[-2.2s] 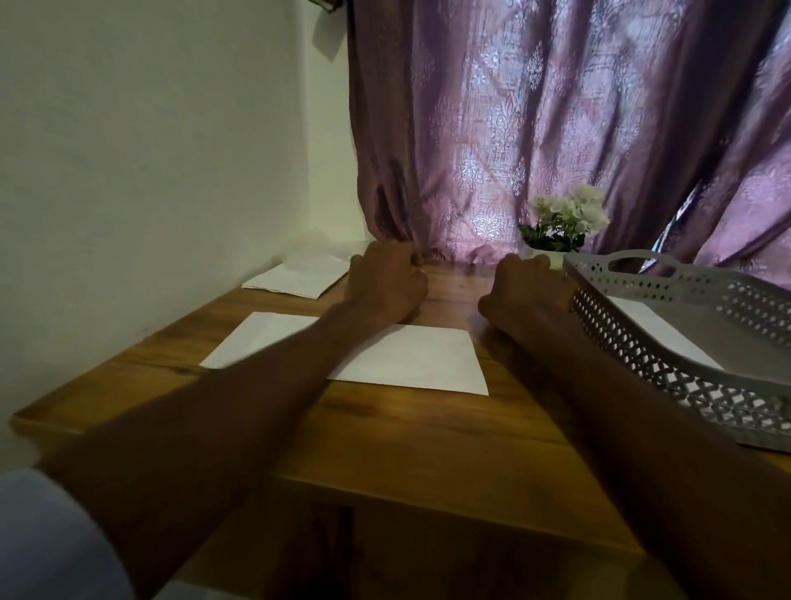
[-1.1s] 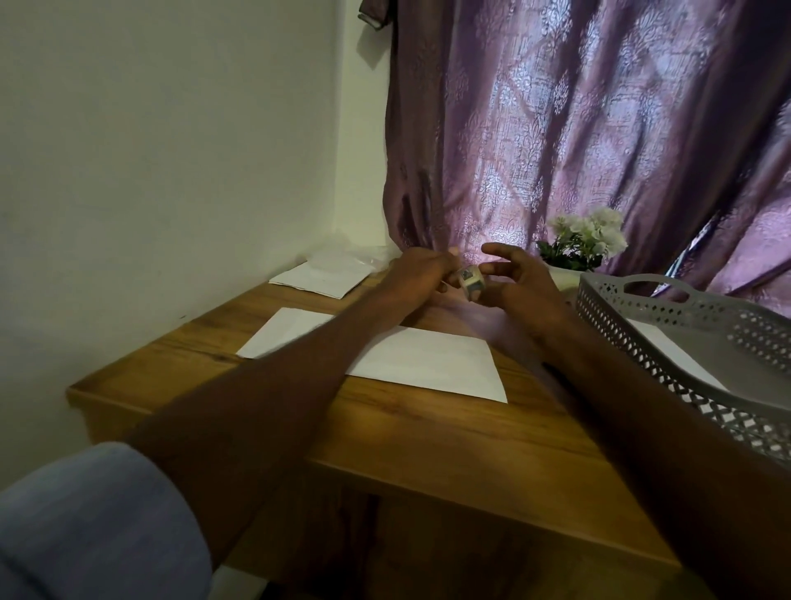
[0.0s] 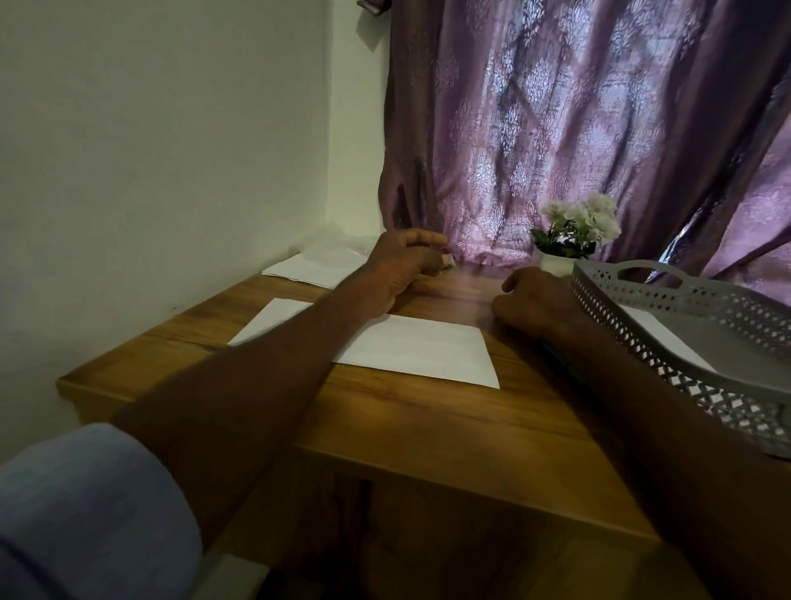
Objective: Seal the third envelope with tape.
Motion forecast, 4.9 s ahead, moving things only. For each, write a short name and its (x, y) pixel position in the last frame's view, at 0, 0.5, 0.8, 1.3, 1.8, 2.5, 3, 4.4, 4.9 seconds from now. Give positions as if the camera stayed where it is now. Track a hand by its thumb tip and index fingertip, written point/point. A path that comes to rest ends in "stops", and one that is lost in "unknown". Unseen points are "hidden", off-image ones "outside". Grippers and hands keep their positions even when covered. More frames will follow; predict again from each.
small piece of printed tape: (447, 260) (455, 258) (459, 269) (459, 267) (457, 269) (458, 268) (458, 273) (451, 270) (450, 269)
left hand: (446, 264)/(448, 244) (458, 259)/(453, 241) (460, 252)/(459, 246) (467, 249)/(457, 258) (463, 252)/(454, 263) (462, 253)/(453, 257) (458, 259)/(457, 261) stops
right hand: (499, 306)/(506, 303) (465, 259)/(463, 265) (466, 270)/(464, 267) (466, 266)/(462, 267) (463, 257)/(461, 266) (461, 266)/(457, 265) (462, 266)/(459, 267) (451, 269)/(460, 273) (454, 271)/(455, 267)

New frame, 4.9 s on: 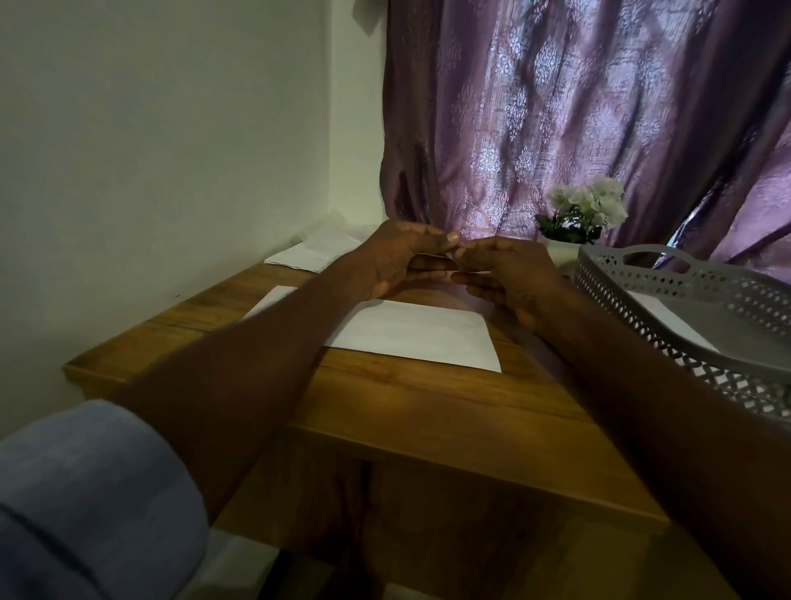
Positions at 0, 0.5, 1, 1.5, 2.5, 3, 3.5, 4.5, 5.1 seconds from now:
small piece of printed tape: (452, 255) (452, 250) (451, 244) (461, 250) (454, 251) (465, 256) (474, 246) (452, 297) (454, 325)
left hand: (455, 242)/(458, 247) (454, 236)/(452, 244) (454, 230)/(451, 235) (454, 249)/(451, 249) (442, 249)/(443, 245) (455, 264)/(465, 252) (433, 244)/(442, 233) (447, 315)/(433, 305) (437, 313)/(432, 298)
right hand: (456, 256)/(457, 252) (455, 244)/(459, 258) (451, 229)/(453, 246) (458, 261)/(462, 264) (487, 248)/(478, 253) (464, 256)/(467, 241) (479, 239)/(471, 238) (452, 295)/(455, 289) (453, 324)/(450, 318)

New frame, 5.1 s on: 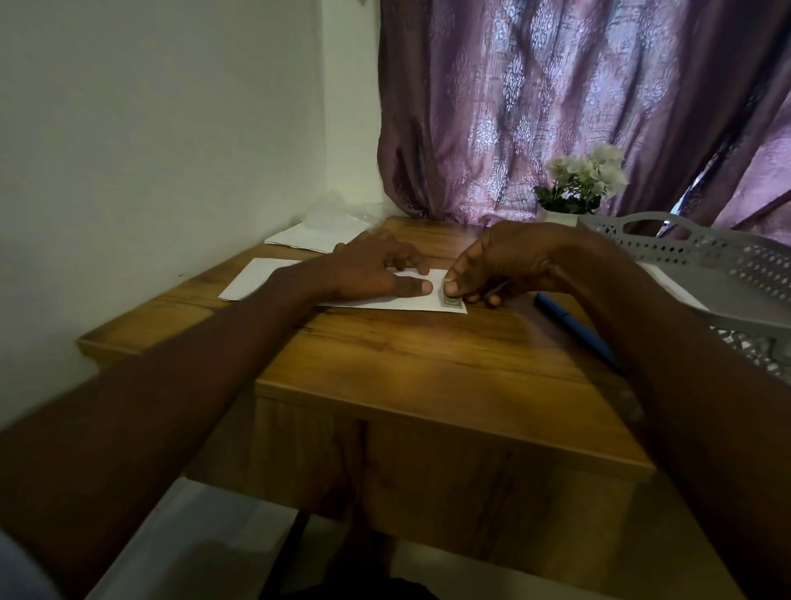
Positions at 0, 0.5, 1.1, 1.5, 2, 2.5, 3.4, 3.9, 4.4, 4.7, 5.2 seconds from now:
right hand: (449, 294)/(446, 289) (453, 302)/(448, 293) (453, 305)/(446, 294) (453, 306)/(445, 295) (447, 308)/(442, 291) (440, 312)/(440, 292) (459, 313)/(448, 283) (466, 299)/(452, 286) (445, 291)/(455, 288) (450, 297)/(461, 291) (458, 297)/(463, 292)

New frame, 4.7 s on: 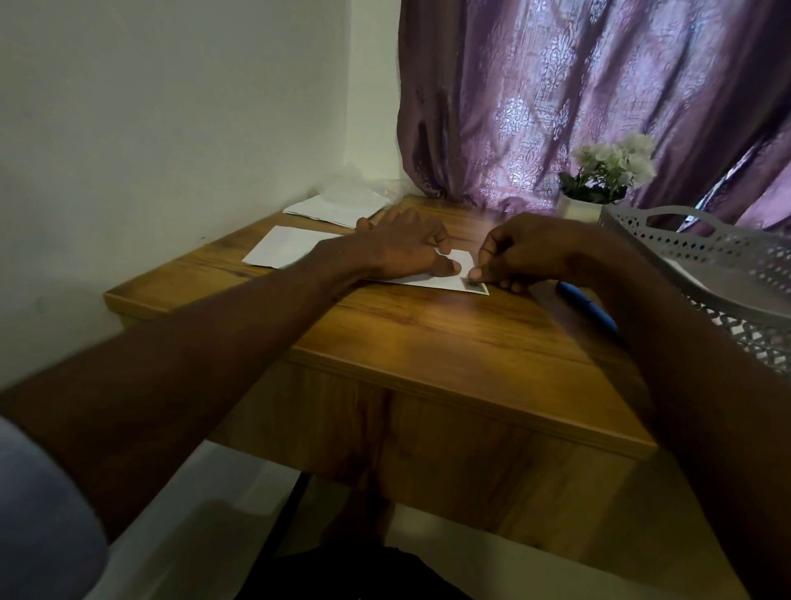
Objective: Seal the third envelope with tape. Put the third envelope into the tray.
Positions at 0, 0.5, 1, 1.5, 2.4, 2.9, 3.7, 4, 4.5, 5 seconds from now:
white envelope: (367, 260) (367, 260) (367, 260) (367, 260) (365, 258) (384, 257) (443, 167) (628, 15) (730, 226) (688, 290)
small piece of printed tape: (473, 285) (473, 285) (473, 285) (473, 285) (473, 285) (491, 277) (526, 263) (641, 201) hidden hidden
left hand: (459, 263)/(447, 250) (458, 263)/(446, 249) (459, 263)/(445, 250) (453, 256)/(444, 251) (285, 234)/(253, 231) (296, 220)/(280, 206) (319, 171)/(319, 149) outside (672, 129)/(642, 126) (622, 207)/(627, 209)
right hand: (472, 278)/(483, 273) (480, 279)/(485, 274) (463, 276)/(480, 273) (466, 261)/(482, 271) (465, 234)/(488, 244) (472, 254)/(476, 258) (519, 158)/(517, 144) (748, 27)/(723, 29) outside (747, 323)/(767, 324)

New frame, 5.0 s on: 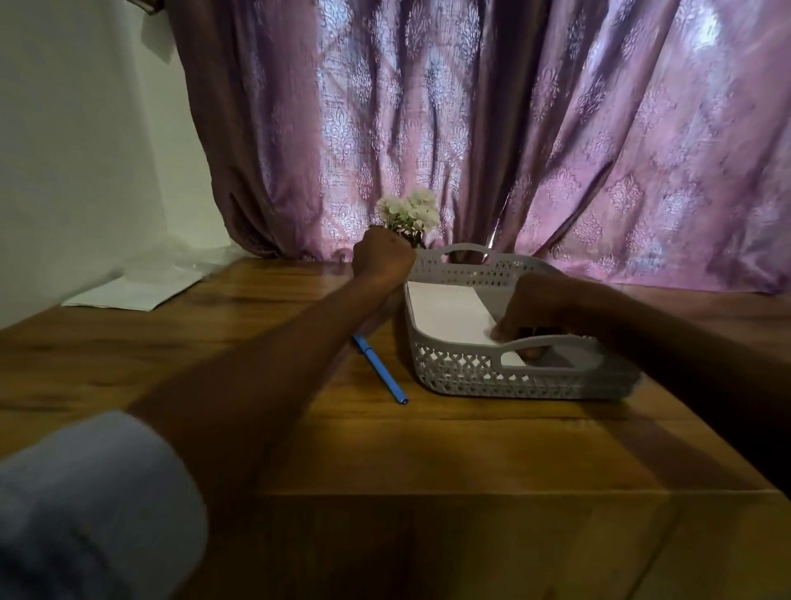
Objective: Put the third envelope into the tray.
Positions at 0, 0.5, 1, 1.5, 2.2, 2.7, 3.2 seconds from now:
white envelope: (455, 319) (448, 313) (447, 311) (436, 311) stops
small roll of printed tape: (336, 306) (336, 306) (336, 306) (323, 308) (300, 306) (284, 304) (284, 304)
left hand: (402, 254)/(409, 254) (412, 270)/(405, 266) (403, 259)/(397, 256) (232, 306)/(224, 306) (248, 314)/(239, 301) (238, 316)/(222, 321) (236, 314)/(230, 313)
right hand: (497, 339)/(511, 337) (490, 331)/(496, 329) (499, 320)/(502, 325) (291, 267)/(303, 269) (270, 311)/(284, 308) (344, 323)/(348, 319) (334, 315)/(344, 309)

